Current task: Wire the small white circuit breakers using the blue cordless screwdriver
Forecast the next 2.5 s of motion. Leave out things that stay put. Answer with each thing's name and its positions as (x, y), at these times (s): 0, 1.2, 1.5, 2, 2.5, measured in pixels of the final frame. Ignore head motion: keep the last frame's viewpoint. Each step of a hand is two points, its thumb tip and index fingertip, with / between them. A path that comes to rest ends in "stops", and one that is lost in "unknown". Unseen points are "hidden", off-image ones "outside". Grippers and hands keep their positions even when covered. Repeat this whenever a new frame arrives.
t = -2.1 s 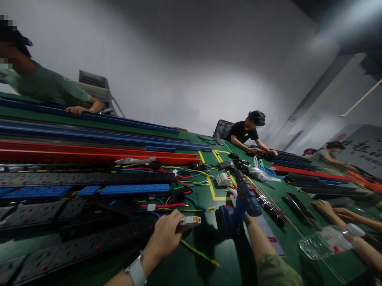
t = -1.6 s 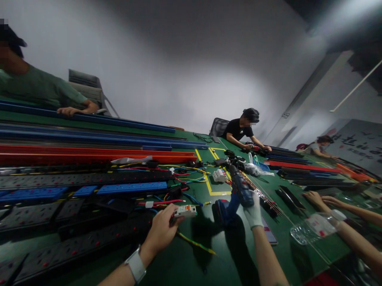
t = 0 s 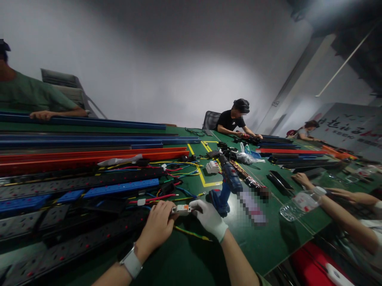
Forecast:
left hand: (174, 213)/(176, 211) (185, 217)/(183, 219) (188, 215)/(188, 214) (188, 214)/(190, 208) (185, 219)/(191, 215)
right hand: (196, 210)/(190, 206) (197, 216)/(190, 198) (195, 215)/(190, 196) stops

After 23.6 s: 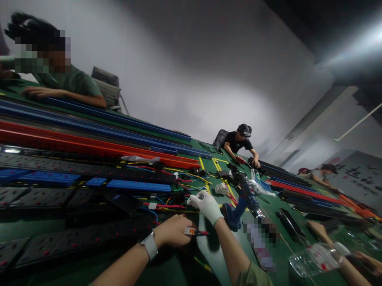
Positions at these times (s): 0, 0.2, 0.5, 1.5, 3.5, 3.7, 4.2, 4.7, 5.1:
blue cordless screwdriver: (244, 199) (244, 199) (244, 199) (244, 199) (245, 207) (245, 225) (239, 247) (235, 250) (235, 250)
small white circuit breaker: (190, 232) (190, 232) (191, 231) (190, 230) (186, 225) stops
small white circuit breaker: (193, 201) (193, 204) (193, 208) stops
left hand: (187, 236)/(191, 238) (186, 236)/(191, 238) (186, 236)/(193, 237) (194, 237)/(194, 226) (187, 208)/(189, 204) (188, 208)/(189, 205) (185, 209)/(188, 204) (185, 209)/(189, 205) (186, 210)/(189, 207)
right hand: (192, 195)/(198, 200) (192, 202)/(197, 203) (194, 208)/(194, 206) (198, 209)/(197, 194) (238, 202)/(237, 202) (237, 221)/(234, 221) (229, 249)/(227, 245) (223, 253)/(225, 246) (224, 253)/(223, 242)

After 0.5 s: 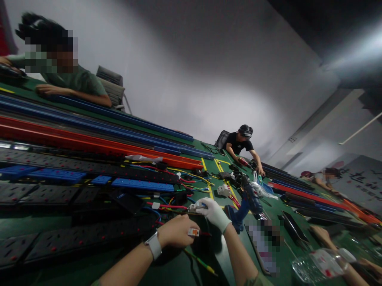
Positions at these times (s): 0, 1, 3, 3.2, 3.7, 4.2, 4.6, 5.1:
blue cordless screwdriver: (246, 201) (246, 201) (249, 209) (249, 227) (244, 250) (239, 253) stops
left hand: (189, 237)/(195, 238) (197, 238)/(198, 227) (190, 209)/(192, 205) (191, 209)/(192, 205) (188, 209)/(191, 205) (188, 210)/(192, 205) (189, 211)/(192, 208) (188, 212)/(192, 209)
right hand: (197, 209)/(197, 207) (201, 211)/(200, 196) (241, 204)/(241, 204) (240, 223)/(237, 224) (234, 252)/(230, 248) (227, 255)/(229, 248) (228, 256)/(227, 245) (226, 258)/(226, 255)

